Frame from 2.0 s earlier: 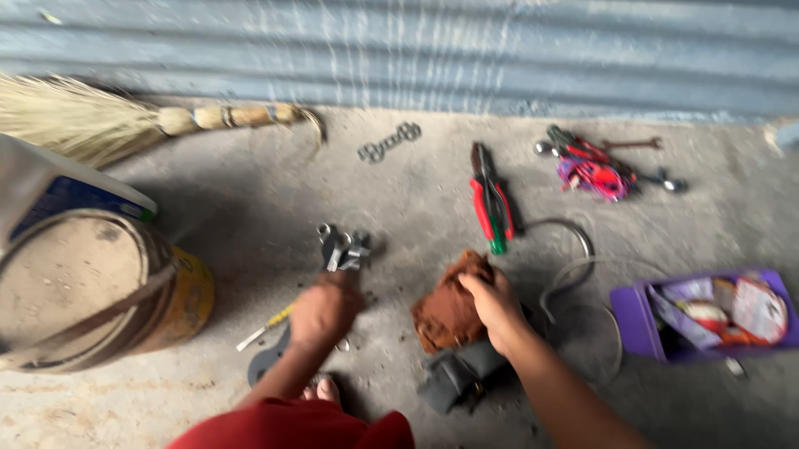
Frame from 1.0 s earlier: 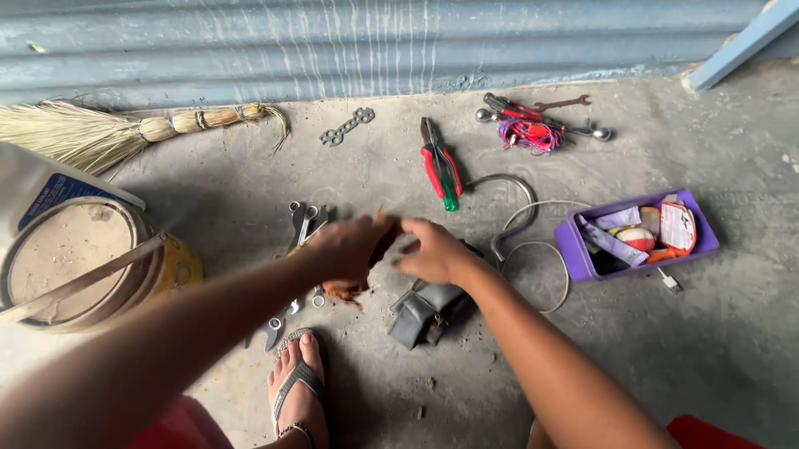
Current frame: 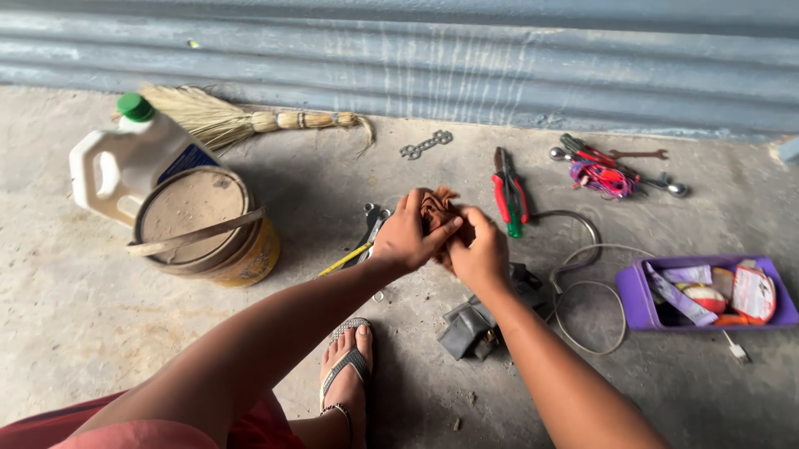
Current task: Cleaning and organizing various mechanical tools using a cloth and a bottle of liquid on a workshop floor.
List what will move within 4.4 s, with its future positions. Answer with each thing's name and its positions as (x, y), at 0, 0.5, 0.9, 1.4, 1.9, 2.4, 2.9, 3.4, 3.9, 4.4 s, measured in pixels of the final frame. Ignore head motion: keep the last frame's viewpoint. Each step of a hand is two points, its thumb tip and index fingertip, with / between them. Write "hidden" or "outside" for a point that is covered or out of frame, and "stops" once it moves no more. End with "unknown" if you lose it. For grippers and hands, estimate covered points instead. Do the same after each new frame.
brown cloth rag: (438, 218) (424, 267) (424, 267) (424, 267) (424, 267) (413, 272) (550, 227) (512, 187) (412, 154) (418, 148)
white plastic jug with green cap: (140, 160) (140, 160) (140, 160) (177, 153) (238, 17) (439, 164) (448, 180) (460, 247) (447, 231) (462, 227)
left hand: (459, 223)/(427, 196) (319, 170)/(326, 161) (193, 179)/(102, 145) (159, 141)/(135, 149) outside (446, 107)/(410, 107) (462, 153)/(434, 141) (488, 223)/(466, 226) (428, 103)/(428, 102) (405, 72)/(411, 67)
right hand: (449, 226)/(452, 212) (347, 198)/(344, 168) (186, 172)/(156, 121) (242, 174)/(213, 119) (399, 161)/(398, 111) (420, 318)/(413, 287) (587, 215)/(600, 218) (539, 171)/(567, 172) (455, 169)/(453, 137) (469, 200)/(507, 151)

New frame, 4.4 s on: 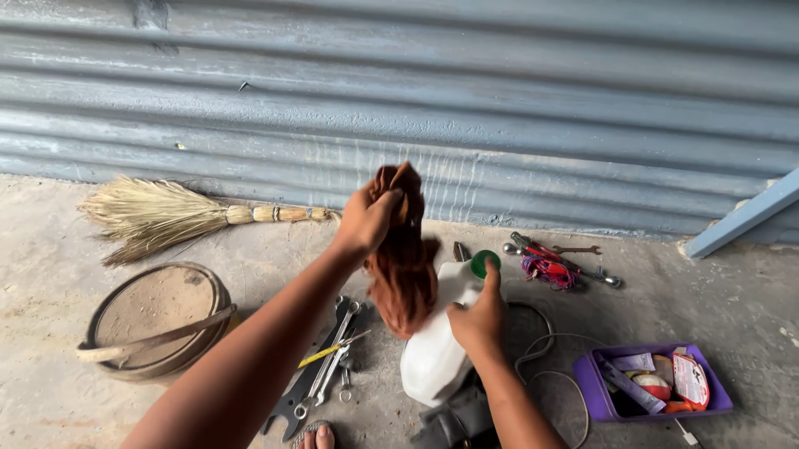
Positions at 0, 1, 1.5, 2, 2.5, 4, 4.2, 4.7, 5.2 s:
brown cloth rag: (402, 256) (416, 319) (413, 344) (444, 318) (440, 298) (418, 351) (427, 320) (421, 300) (408, 321)
white plastic jug with green cap: (446, 331) (462, 334) (465, 318) (475, 329) (470, 320) (474, 330) (471, 335) (457, 329) (447, 321)
left hand: (393, 194)/(397, 187) (450, 311)/(439, 286) (463, 352)/(450, 319) (460, 275)/(464, 261) (449, 250)/(449, 260) (439, 330)/(431, 316) (438, 290)/(426, 273) (446, 292)/(430, 270) (433, 320)/(420, 295)
right hand: (451, 304)/(484, 259) (464, 312)/(487, 273) (464, 306)/(493, 254) (459, 356)/(503, 274) (467, 292)/(488, 258) (474, 301)/(486, 272) (471, 302)/(484, 272) (462, 290)/(483, 264) (443, 302)/(476, 263)

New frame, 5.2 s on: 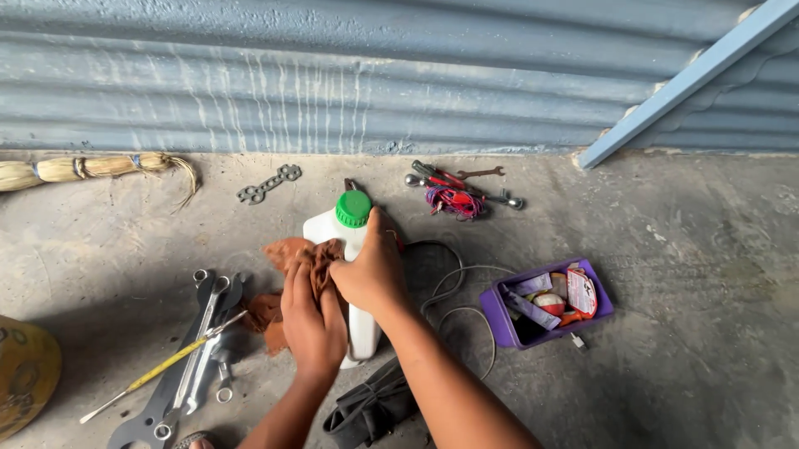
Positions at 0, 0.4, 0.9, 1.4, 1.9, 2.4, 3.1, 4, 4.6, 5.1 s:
brown cloth rag: (297, 287) (316, 256) (307, 254) (310, 258) (320, 246) (309, 267) (320, 256) (328, 246) (318, 263) (284, 285)
white plastic jug with green cap: (346, 281) (348, 285) (351, 276) (355, 276) (358, 276) (360, 281) (366, 283) (367, 279) (365, 287) (361, 289)
left hand: (326, 285)/(306, 256) (321, 222)/(304, 200) (315, 206)/(304, 192) (322, 224)/(307, 221) (330, 245)/(310, 219) (338, 262)/(315, 236) (338, 245)/(320, 221) (337, 214)/(325, 204) (347, 242)/(325, 214) (280, 215)/(273, 221)
right hand: (338, 260)/(375, 205) (312, 260)/(375, 207) (309, 249)/(377, 200) (313, 251)/(375, 202) (319, 251)/(383, 204) (322, 256)/(383, 207) (329, 255)/(377, 208) (332, 251)/(387, 204) (337, 254)/(393, 207) (359, 265)/(399, 199)

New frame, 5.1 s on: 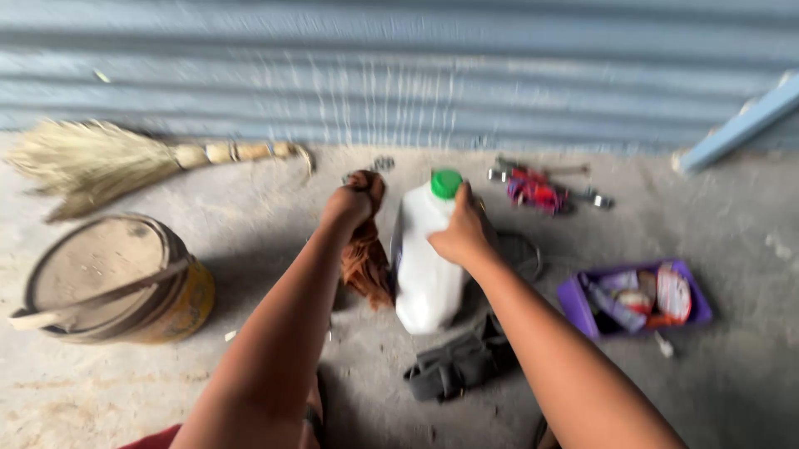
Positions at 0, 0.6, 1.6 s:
brown cloth rag: (366, 249) (330, 232) (395, 265)
white plastic jug with green cap: (431, 256) (421, 280) (425, 292)
left hand: (367, 189)/(360, 196) (308, 178)/(322, 186) (424, 243)/(421, 234)
right hand: (430, 234)/(470, 178) (470, 237)/(422, 219) (446, 233)/(457, 220)

